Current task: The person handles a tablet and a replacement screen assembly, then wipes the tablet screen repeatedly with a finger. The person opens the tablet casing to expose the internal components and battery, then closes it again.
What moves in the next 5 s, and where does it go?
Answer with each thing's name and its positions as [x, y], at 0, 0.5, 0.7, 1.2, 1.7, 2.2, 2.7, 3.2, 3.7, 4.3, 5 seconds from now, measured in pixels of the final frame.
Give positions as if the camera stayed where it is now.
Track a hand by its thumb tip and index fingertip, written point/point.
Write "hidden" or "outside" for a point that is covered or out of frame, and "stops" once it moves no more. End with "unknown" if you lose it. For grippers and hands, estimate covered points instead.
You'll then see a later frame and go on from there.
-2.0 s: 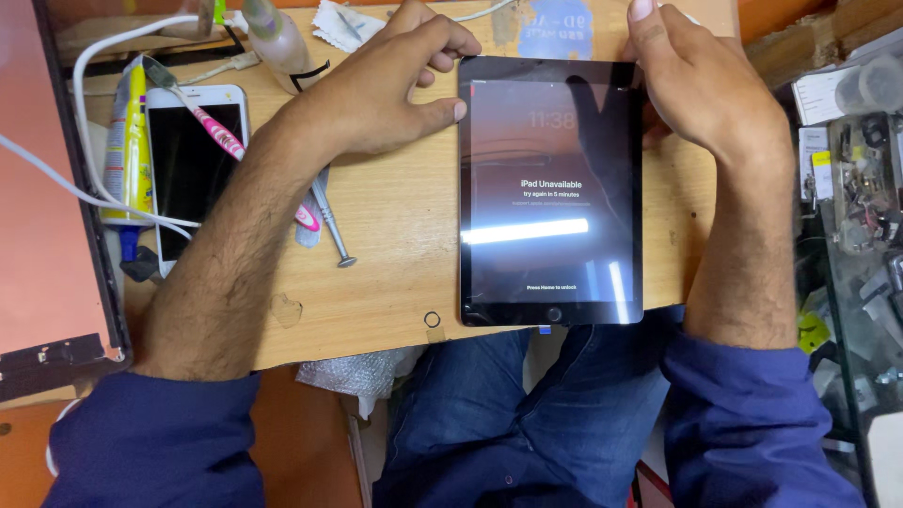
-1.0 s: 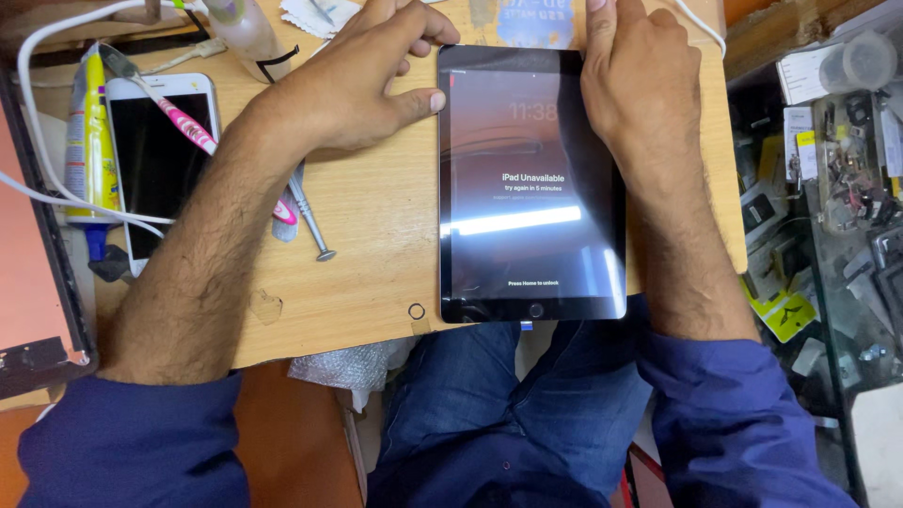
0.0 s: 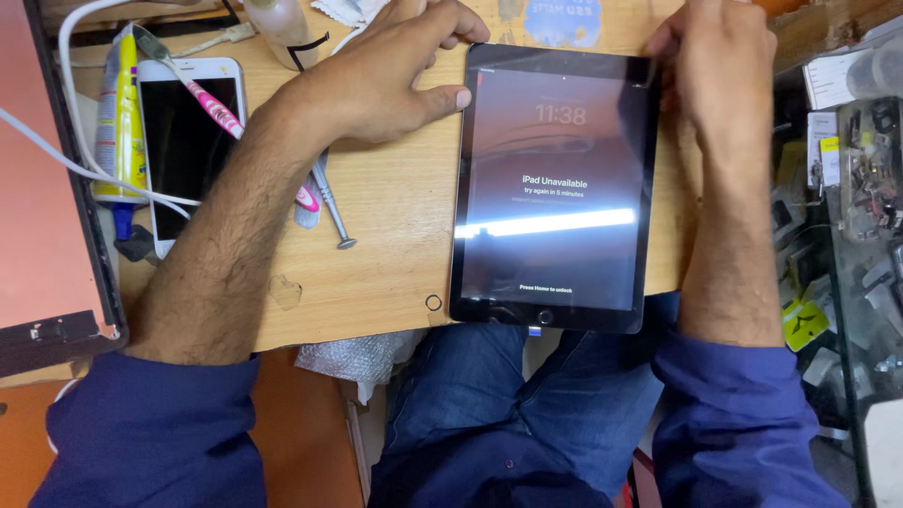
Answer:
black iPad tablet: [555, 189] [575, 162] [578, 161] [580, 149] [578, 140] [578, 135] [574, 129] [576, 133] [580, 132] [582, 130] [573, 131]
left hand: [471, 103]/[477, 41] [464, 109]/[468, 43] [467, 109]/[473, 41] [473, 56]/[481, 22] [476, 26]/outside [471, 16]/outside [463, 3]/[497, 15] [468, 6]/[498, 30] [470, 6]/[505, 10] [472, 10]/outside [472, 11]/outside
right hand: outside/[663, 32] outside outside/[650, 1] outside outside outside [591, 272]/[593, 266] [546, 288]/[552, 287] [542, 288]/[553, 288] [583, 276]/[593, 264] outside

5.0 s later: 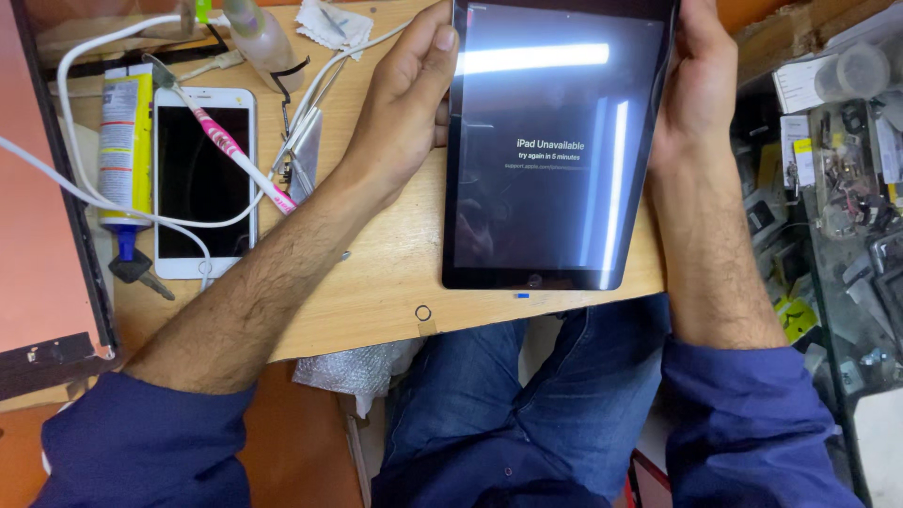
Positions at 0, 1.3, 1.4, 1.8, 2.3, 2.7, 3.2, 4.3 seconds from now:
black iPad tablet: [552, 143] [564, 153] [566, 153] [565, 156] [566, 156] [566, 156] [567, 156] [566, 136]
left hand: [448, 37]/[473, 2] [465, 51]/[502, 40] [468, 50]/[506, 40] [469, 49]/[510, 48] [469, 50]/[511, 57] [470, 50]/[512, 58] [471, 51]/[512, 55] [450, 37]/[494, 33]
right hand: outside/[642, 4] outside/[690, 34] outside/[691, 37] [714, 4]/[687, 38] [713, 1]/[687, 43] [714, 6]/[688, 42] [718, 5]/[690, 38] [521, 131]/[553, 57]

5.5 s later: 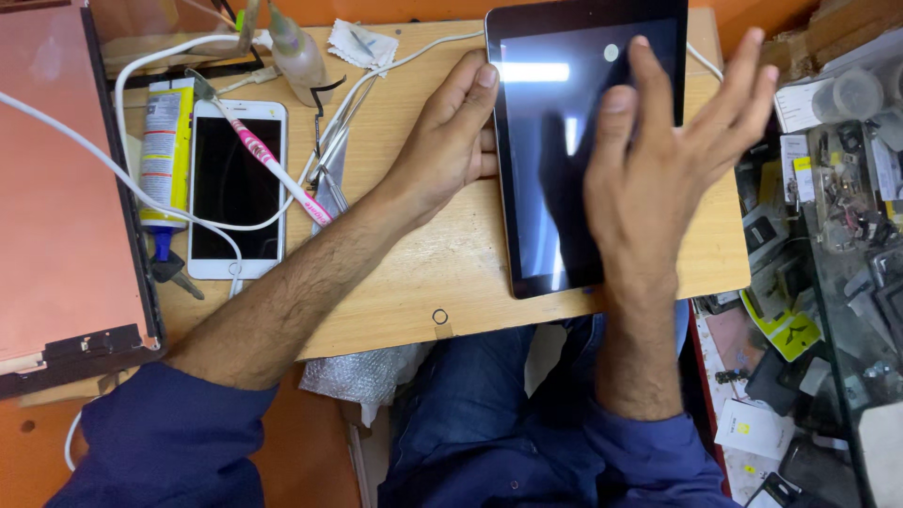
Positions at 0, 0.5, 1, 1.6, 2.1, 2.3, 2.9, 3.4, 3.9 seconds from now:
left hand: [484, 72]/[517, 59] [486, 71]/[523, 68] [491, 70]/[524, 67] [486, 77]/[519, 67] [487, 80]/[514, 58] [487, 78]/[518, 63] [487, 81]/[519, 71] [488, 82]/[518, 68] [492, 83]/[523, 79]
right hand: [596, 103]/[610, 62] [576, 128]/[589, 86] [558, 180]/[567, 131] [576, 273]/[587, 210] [620, 284]/[617, 234] [587, 302]/[593, 247] [660, 288]/[640, 261] [623, 302]/[611, 268] [598, 296]/[594, 264]

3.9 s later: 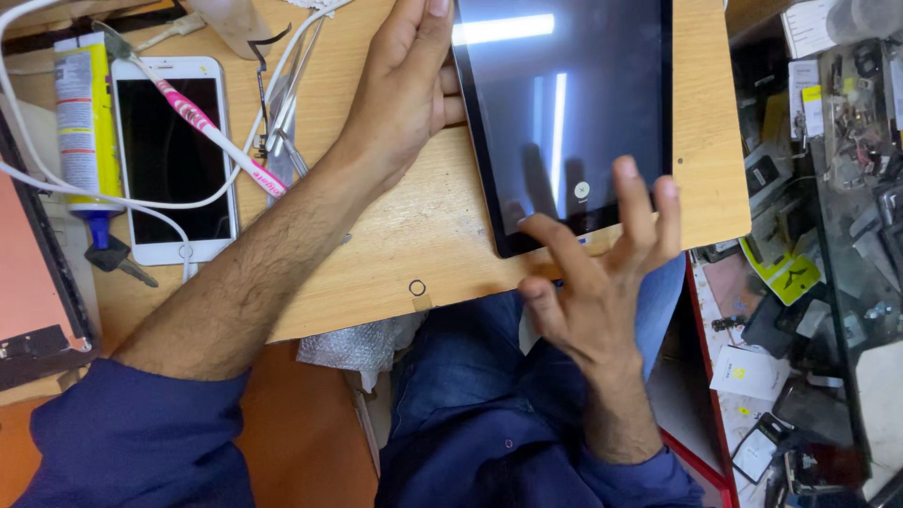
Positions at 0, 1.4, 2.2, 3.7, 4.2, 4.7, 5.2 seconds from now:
left hand: [440, 5]/[479, 0] [435, 11]/outside [435, 13]/outside [435, 17]/outside [430, 13]/outside [431, 15]/outside [429, 11]/outside
right hand: [573, 255]/[572, 219] [633, 107]/[611, 109] [611, 29]/[594, 41] [537, 58]/[537, 29] [563, 34]/outside [589, 46]/[580, 2] [551, 156]/[556, 101]

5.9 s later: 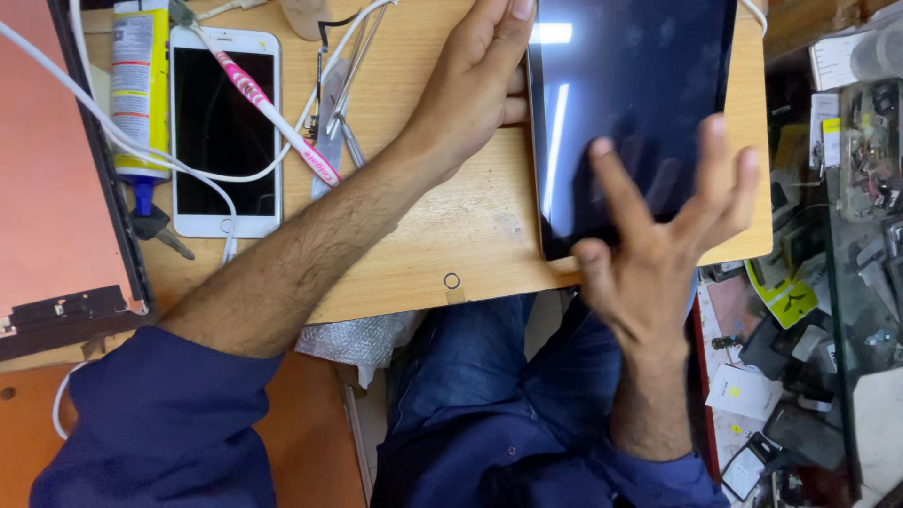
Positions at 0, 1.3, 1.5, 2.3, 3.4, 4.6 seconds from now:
left hand: [521, 7]/outside [524, 11]/[557, 21] [529, 10]/[561, 18] [532, 11]/[564, 16] [530, 14]/[560, 28] [533, 14]/[564, 29]
right hand: [619, 235]/[635, 175] [650, 286]/[661, 218] [628, 291]/[636, 223] [662, 287]/[657, 223] [620, 265]/[623, 202] [655, 187]/[632, 157]

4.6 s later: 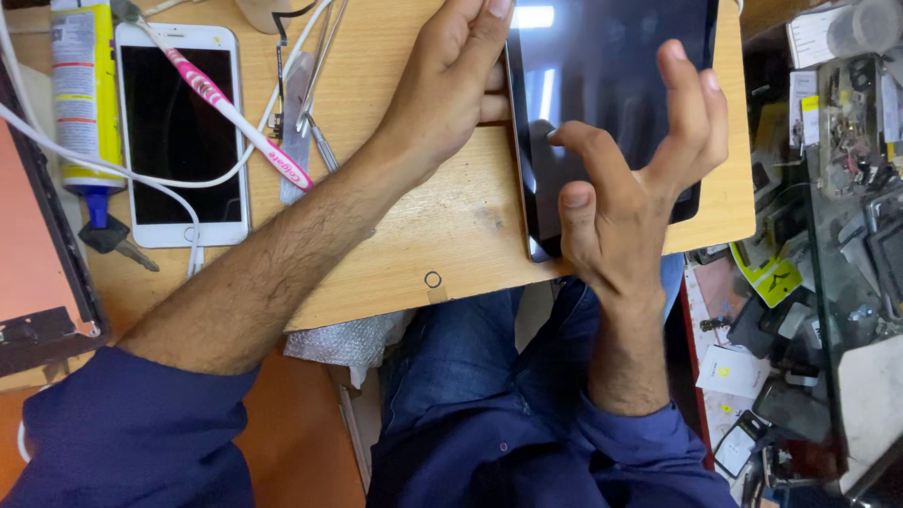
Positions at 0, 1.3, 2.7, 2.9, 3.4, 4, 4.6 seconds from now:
right hand: [627, 177]/[605, 148] outside [590, 103]/[595, 49] [660, 85]/[640, 41] [594, 207]/[599, 145] [619, 247]/[621, 182] [652, 271]/[639, 206]

